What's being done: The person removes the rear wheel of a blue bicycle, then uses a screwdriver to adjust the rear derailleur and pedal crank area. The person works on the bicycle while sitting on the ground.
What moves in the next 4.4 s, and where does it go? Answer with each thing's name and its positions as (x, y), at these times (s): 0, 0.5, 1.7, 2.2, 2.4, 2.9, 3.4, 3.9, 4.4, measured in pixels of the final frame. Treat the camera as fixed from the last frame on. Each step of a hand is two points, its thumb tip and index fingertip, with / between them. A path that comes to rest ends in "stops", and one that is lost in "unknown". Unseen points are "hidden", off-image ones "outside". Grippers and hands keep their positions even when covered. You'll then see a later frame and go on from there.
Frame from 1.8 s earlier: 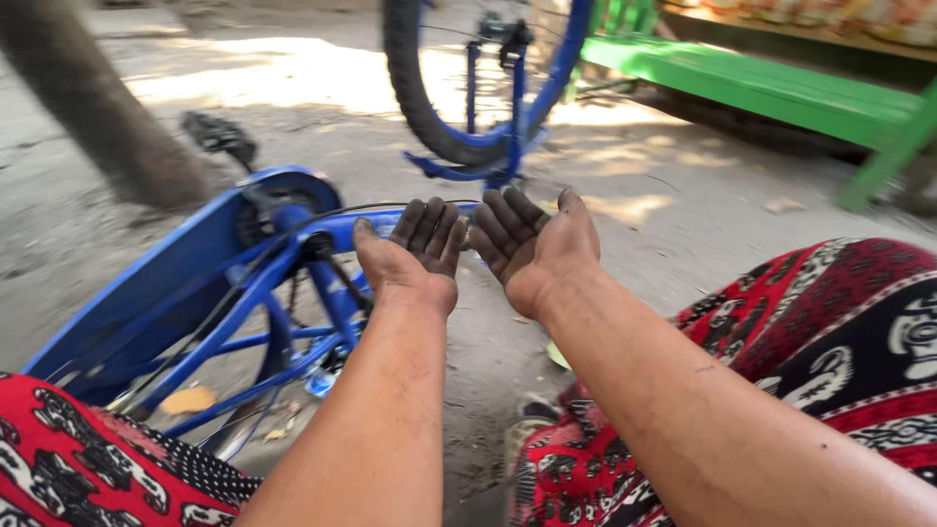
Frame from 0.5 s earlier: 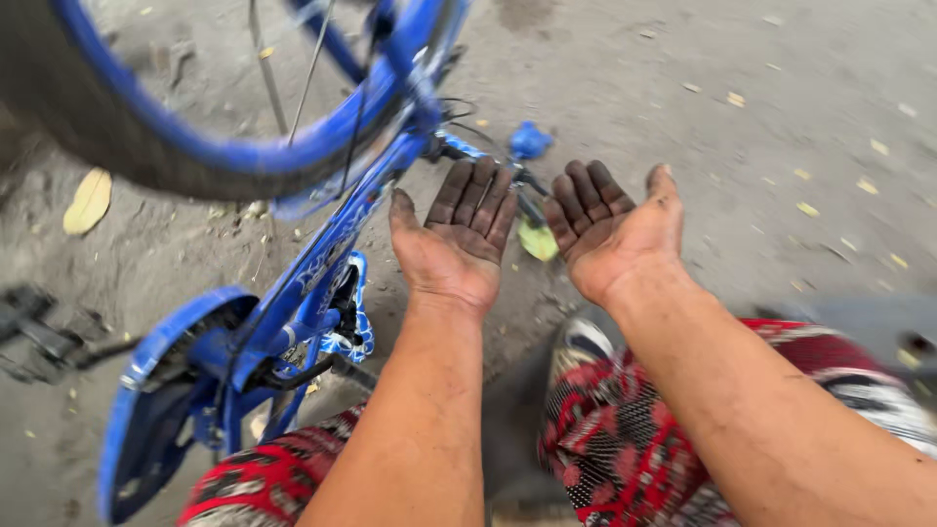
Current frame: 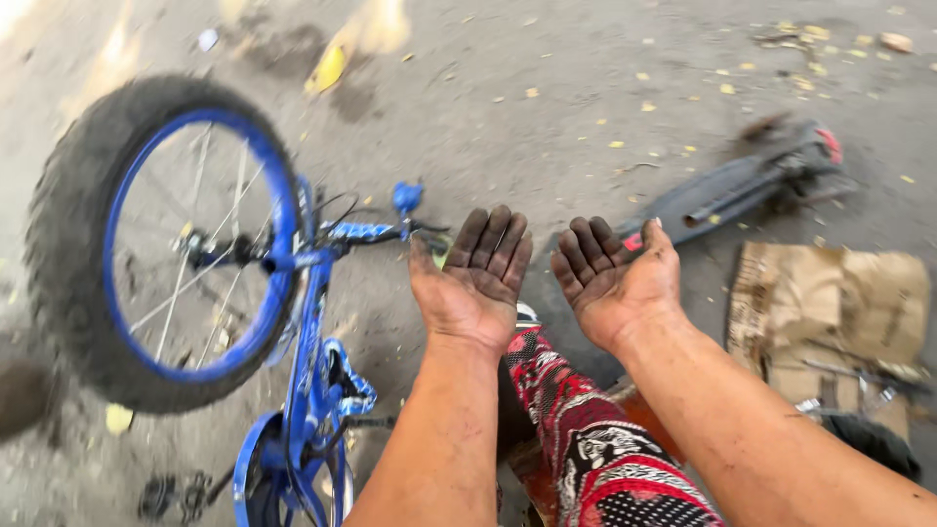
screwdriver with cream handle: hidden (871, 365) (871, 365) (871, 365) (871, 365) (871, 365) (871, 366) (879, 361) (924, 371)
left hand: (413, 235)/(485, 215) (606, 222)/(686, 241) outside outside outside (832, 314)/(840, 332) (806, 303)/(816, 325) (822, 338)/(819, 347) (886, 403)/(890, 420)
right hand: (659, 222)/(596, 222) (853, 327)/(790, 299) outside outside outside (855, 363)/(853, 363) (815, 338)/(810, 345) (830, 362)/(822, 363) (874, 439)/(862, 438)

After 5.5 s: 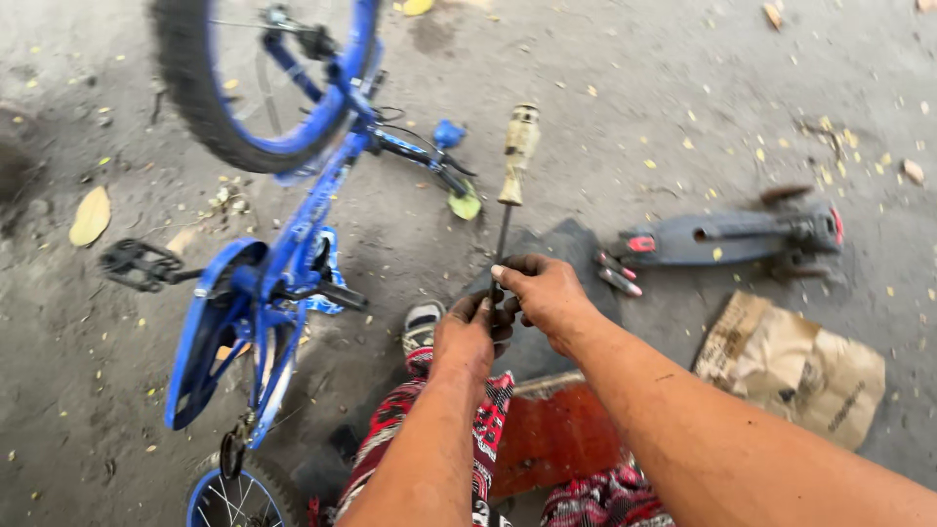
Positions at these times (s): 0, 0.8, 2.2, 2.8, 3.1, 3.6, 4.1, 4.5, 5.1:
screwdriver with cream handle: (508, 209) (295, 184) (127, 275) (149, 325) (128, 342) (98, 344) (89, 340) (82, 351) (86, 354)
left hand: (489, 302)/(500, 293) (325, 273)/(334, 264) (214, 305)/(216, 298) (222, 316)/(222, 309) (195, 312)/(192, 303) (188, 307)/(175, 299) (178, 299)/(171, 290) stops
right hand: (496, 271)/(498, 271) (298, 241)/(310, 239) (187, 293)/(184, 290) (195, 313)/(199, 304) (156, 316)/(155, 307) (134, 313)/(126, 303) (121, 322)/(114, 312) stops

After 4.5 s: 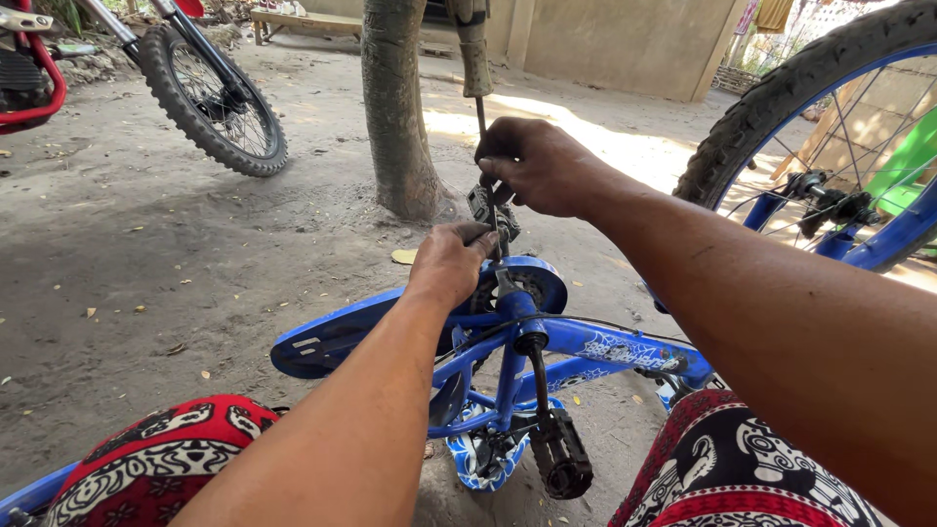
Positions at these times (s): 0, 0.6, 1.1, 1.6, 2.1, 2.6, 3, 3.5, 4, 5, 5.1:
screwdriver with cream handle: (480, 111) (475, 117) (454, 118) (461, 96) (474, 95) (496, 106) (497, 105) (492, 110) (488, 107) (496, 105) (499, 106)
right hand: (484, 163)/(483, 162) (486, 165)/(480, 167) (448, 114)/(482, 92) (430, 84)/(457, 83) (461, 79)/(472, 68) (455, 80)/(472, 79) (474, 80)/(507, 69) (471, 97)/(500, 80) (476, 97)/(502, 80) (474, 102)/(504, 86) (476, 107)/(499, 98)

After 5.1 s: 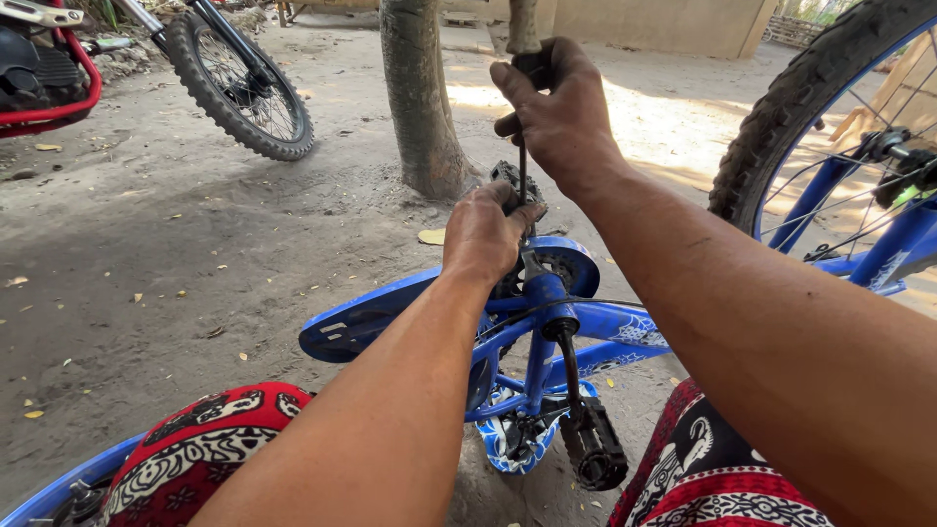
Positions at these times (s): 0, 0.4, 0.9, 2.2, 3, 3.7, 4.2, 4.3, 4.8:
screwdriver with cream handle: (521, 73) (482, 84) (501, 84) (501, 88) (523, 81) (523, 80) (553, 82) (561, 82) (543, 136)
blue bicycle chain guard: (401, 297) (401, 297) (401, 297) (401, 297) (401, 297) (401, 297) (459, 292) stops
left hand: (538, 211)/(522, 208) (537, 208)/(514, 198) (535, 212)/(527, 204) (542, 216)/(522, 209) (537, 219)/(526, 207) (539, 229)/(522, 221) (518, 254)/(512, 238) (517, 254)/(509, 239) (482, 217)/(491, 225)
right hand: (495, 76)/(521, 63) (503, 158)/(526, 145) (502, 170)/(500, 172) (510, 177)/(507, 168) (517, 175)/(509, 163) (512, 180)/(514, 175) (529, 176)/(525, 164) (533, 174)/(531, 165) (563, 191)/(561, 199)

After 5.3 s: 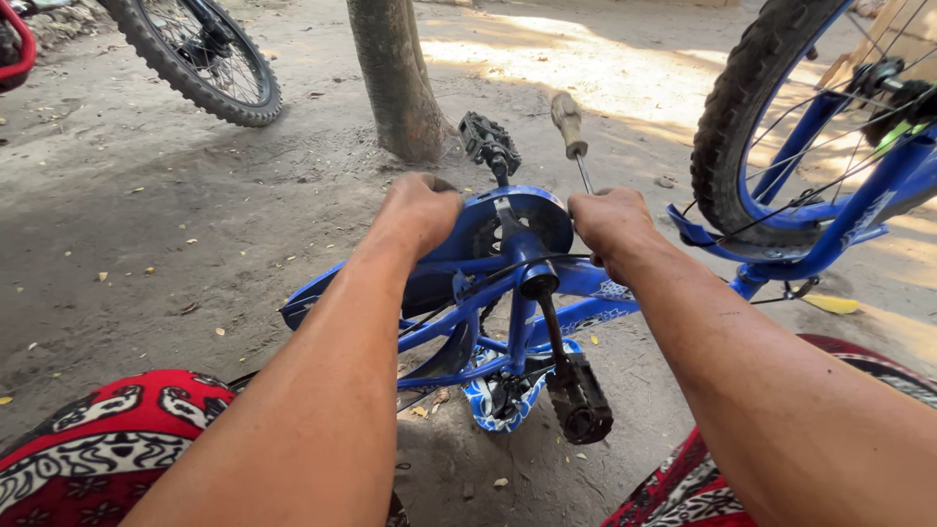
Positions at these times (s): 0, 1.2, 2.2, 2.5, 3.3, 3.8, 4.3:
screwdriver with cream handle: (580, 164) (571, 180) (568, 167) (556, 158) (575, 114) outside outside
blue bicycle chain guard: (439, 252) (436, 249) (416, 261) (421, 256) (423, 274) stops
left hand: (454, 201)/(449, 196) (434, 203)/(431, 213) (477, 194)/(480, 200) (479, 186)/(488, 214) (509, 228)/(515, 226) (655, 81)/(670, 86) outside
right hand: (575, 209)/(576, 222) (566, 225)/(575, 232) (565, 199)/(564, 212) (563, 195)/(560, 210) (601, 142)/(575, 165) outside outside

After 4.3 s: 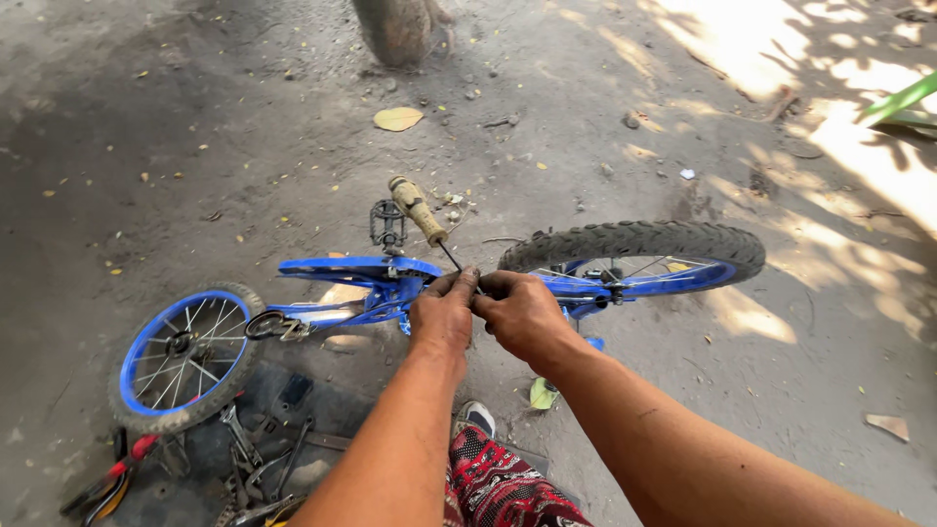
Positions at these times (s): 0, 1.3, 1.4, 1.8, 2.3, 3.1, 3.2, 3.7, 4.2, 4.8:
screwdriver with cream handle: (444, 249) (565, 207) (566, 214) (566, 208) (619, 166) (565, 105) (569, 82) (553, 97) (449, 99) (421, 225)
left hand: (472, 266)/(477, 271) (583, 205)/(596, 212) (582, 205)/(594, 213) (575, 211)/(591, 217) (624, 157)/(619, 158) (577, 94)/(555, 100) (574, 79)/(562, 83) (553, 83)/(540, 93) (465, 108)/(459, 119) (436, 226)/(431, 231)
right hand: (469, 294)/(468, 295) (621, 216)/(610, 219) (623, 218)/(610, 220) (625, 203)/(606, 210) (668, 148)/(660, 161) (573, 68)/(581, 67) (575, 45)/(583, 42) (529, 36)/(562, 47) (462, 83)/(462, 101) (430, 216)/(426, 223)

